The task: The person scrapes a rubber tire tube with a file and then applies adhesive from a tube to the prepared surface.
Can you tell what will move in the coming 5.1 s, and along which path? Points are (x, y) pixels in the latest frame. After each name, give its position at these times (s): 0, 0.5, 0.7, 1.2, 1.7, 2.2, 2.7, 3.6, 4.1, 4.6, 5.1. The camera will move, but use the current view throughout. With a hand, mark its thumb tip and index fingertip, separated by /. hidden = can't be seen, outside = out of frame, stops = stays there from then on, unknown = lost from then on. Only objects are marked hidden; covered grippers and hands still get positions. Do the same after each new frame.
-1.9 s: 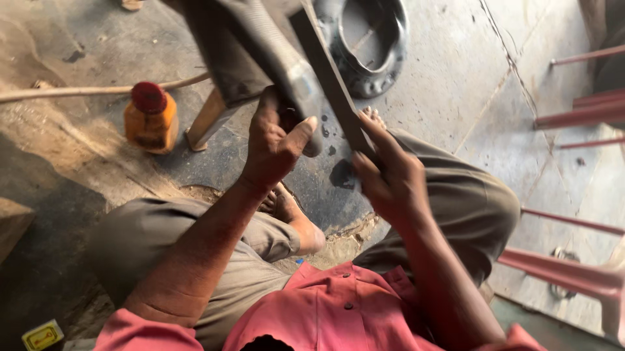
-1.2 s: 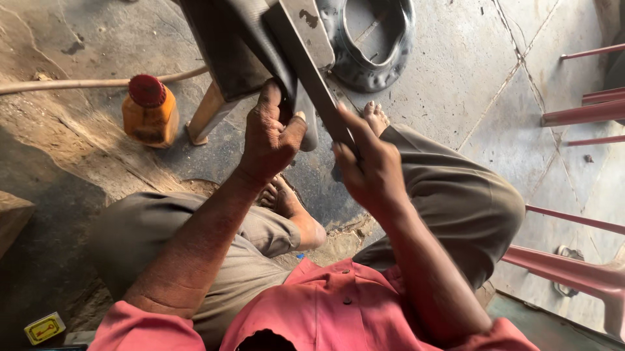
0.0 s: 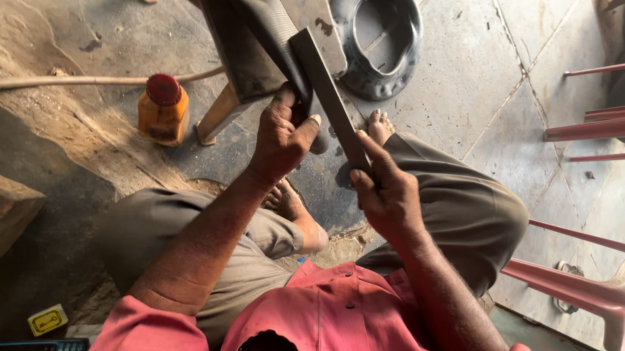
flat metal file: (330, 100) (336, 98) (332, 74) (328, 80) (340, 89) (342, 101) (336, 107) (335, 109) (332, 91) (354, 109) (400, 136)
long gray rubber inner tube: (291, 66) (295, 70) (304, 77) (300, 79) (309, 78) (305, 75) (299, 76) (299, 76) (300, 73) (319, 96) (313, 66)
left hand: (313, 120)/(314, 89) (315, 118)/(315, 91) (317, 117)/(314, 85) (319, 124)/(315, 93) (323, 120)/(321, 95) (325, 124)/(328, 123) (326, 121)/(329, 113) (325, 121)/(327, 109) (332, 121)/(331, 105) (300, 61)/(299, 48) (299, 34)/(292, 14)
right hand: (359, 166)/(366, 125) (361, 166)/(366, 127) (356, 148)/(365, 106) (350, 151)/(359, 112) (361, 163)/(370, 123) (364, 174)/(372, 137) (359, 176)/(368, 140) (360, 181)/(368, 144) (358, 162)/(368, 124) (366, 177)/(372, 140) (403, 189)/(398, 149)

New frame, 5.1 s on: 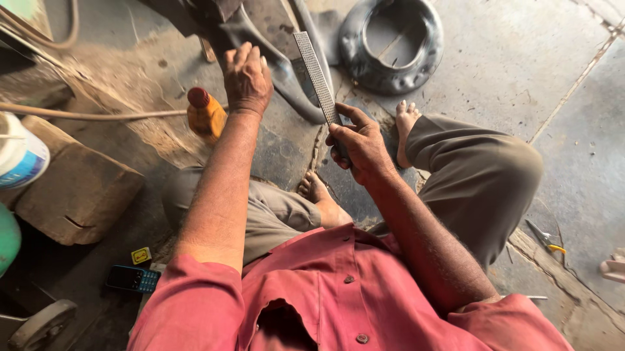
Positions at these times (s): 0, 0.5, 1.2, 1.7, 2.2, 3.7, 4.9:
flat metal file: (319, 90) (315, 89) (296, 72) (284, 71) (282, 68) (278, 114) (108, 234)
long gray rubber inner tube: (281, 76) (271, 82) (250, 60) (234, 61) (232, 54) (281, 83) (286, 80)
left hand: (264, 59)/(258, 50) (264, 83)/(257, 67) (277, 90)/(269, 73) (269, 71)/(265, 47) (269, 66)/(263, 43) (265, 56)/(250, 47) (124, 238)/(120, 238)
right hand: (332, 126)/(334, 105) (316, 108)/(320, 87) (290, 97)/(291, 80) (288, 101)/(290, 90) (287, 101)/(290, 98) (309, 100)/(299, 74) (339, 113)/(328, 89)

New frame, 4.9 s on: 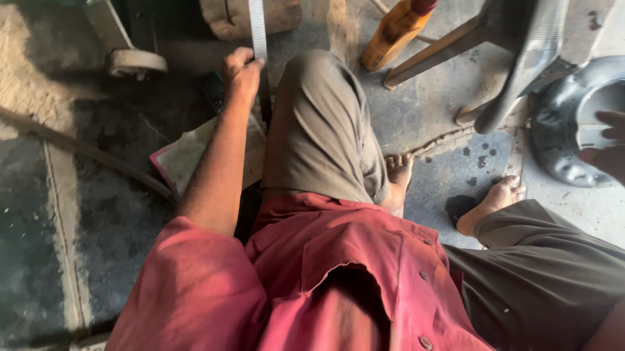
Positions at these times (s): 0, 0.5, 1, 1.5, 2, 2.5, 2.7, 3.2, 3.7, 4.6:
flat metal file: (260, 44) (280, 40) outside stops
left hand: (262, 60)/(258, 55) (288, 50)/(279, 33) (561, 123)/(561, 107) (468, 179)/(457, 164) (513, 246)/(514, 225) (507, 153)/(518, 126) (542, 15)/outside unknown
right hand: (566, 166)/(582, 131) (623, 196)/outside outside outside outside outside outside (466, 249)/(469, 239) (420, 184)/(426, 183) outside

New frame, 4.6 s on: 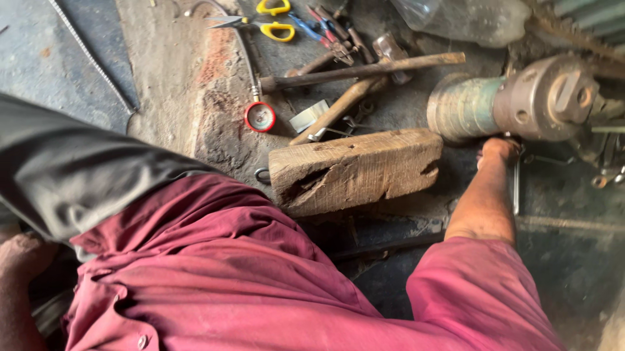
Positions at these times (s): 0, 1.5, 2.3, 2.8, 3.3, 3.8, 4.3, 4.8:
small open cardboard box: hidden hidden (341, 70) (306, 158) (312, 185) (294, 204) (260, 215) (250, 213)
red and yellow adhesive tube: hidden hidden (346, 47) (310, 139) (316, 172) (286, 198) (279, 137) (280, 90)
small black cap: hidden hidden hidden hidden hidden (250, 195) (238, 123) (229, 74)
left hand: (74, 227)/(58, 231) (405, 13)/(399, 6) (315, 62)/(332, 54) (306, 177)/(298, 155) (328, 185)/(310, 174) (309, 222)/(299, 204) (274, 222)/(274, 211) (268, 230)/(268, 224)
right hand: (479, 111)/(509, 116) outside (392, 37)/(401, 27) (339, 122)/(333, 118) (328, 169)/(309, 170) (298, 197)/(272, 195) (278, 140)/(265, 129) (275, 89)/(240, 77)

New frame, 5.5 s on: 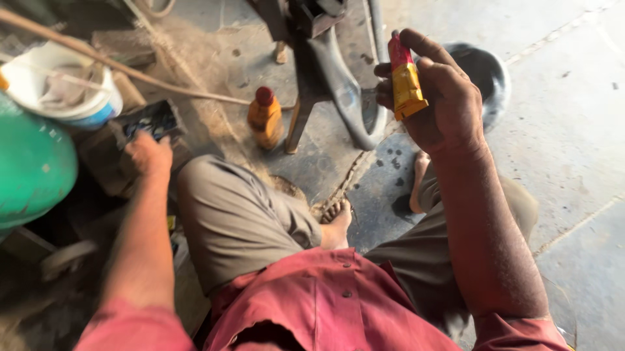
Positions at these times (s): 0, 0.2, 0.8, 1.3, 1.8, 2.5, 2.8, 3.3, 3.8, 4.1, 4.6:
long gray rubber inner tube: (344, 93) (344, 93) (339, 95) (347, 105) (340, 104) (363, 88) (360, 84) (358, 87) (356, 84) stops
small open cardboard box: (148, 125) (228, 89) stops
red and yellow adhesive tube: (405, 78) (447, 48) (343, 114) (321, 78) (324, 76) (426, 42) (427, 50) (409, 47) (396, 72) (388, 65) (387, 76)
small black cap: (395, 34) (384, 43) (360, 61) (347, 70) hidden hidden hidden (371, 75) (360, 90) (354, 86) (353, 89)
left hand: (169, 135)/(146, 131) (200, 122)/(188, 114) (349, 114)/(329, 86) (345, 113)/(330, 87) (351, 124)/(341, 94) (354, 89)/(347, 58) (353, 89)/(352, 62) (345, 93)/(348, 82) (354, 97)/(354, 88) (355, 97)/(354, 90) (347, 89)/(350, 96)
right hand: (428, 61)/(406, 30) (470, 54)/(447, 5) (405, 60)/(390, 63) (361, 89)/(364, 69) (336, 86)/(339, 72) (424, 61)/(410, 54) (422, 69)/(416, 61) (402, 57)/(407, 50) (404, 65)/(399, 71) (405, 54)/(402, 56) (410, 65)/(405, 66)

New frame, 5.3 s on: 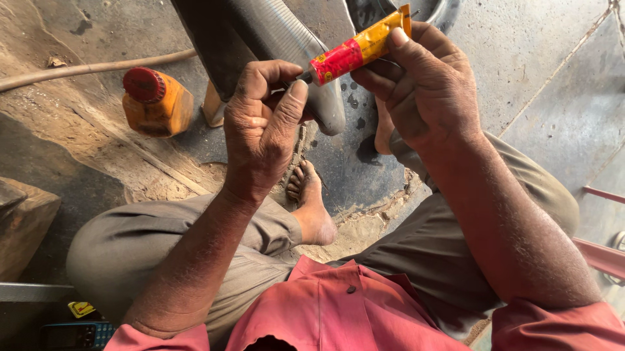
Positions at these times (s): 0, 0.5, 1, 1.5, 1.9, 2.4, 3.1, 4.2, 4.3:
red and yellow adhesive tube: (359, 50) (360, 51) (368, 47) (382, 49) (370, 50) (364, 42) stops
small black cap: (306, 77) (307, 77) (297, 76) (294, 77) (295, 80) (293, 82) (296, 83) stops
left hand: (301, 87)/(298, 75) (300, 85)/(300, 79) (282, 77)/(294, 84) (279, 78)/(292, 82) (280, 79)/(292, 83) (279, 80)/(291, 84) (280, 79)/(291, 87) stops
right hand: (405, 35)/(390, 25) (404, 35)/(388, 25) (413, 33)/(396, 26) (418, 47)/(425, 25) (399, 46)/(414, 24) (390, 39)/(402, 14) (398, 34)/(407, 12) (386, 35)/(397, 5) (392, 32)/(404, 1)

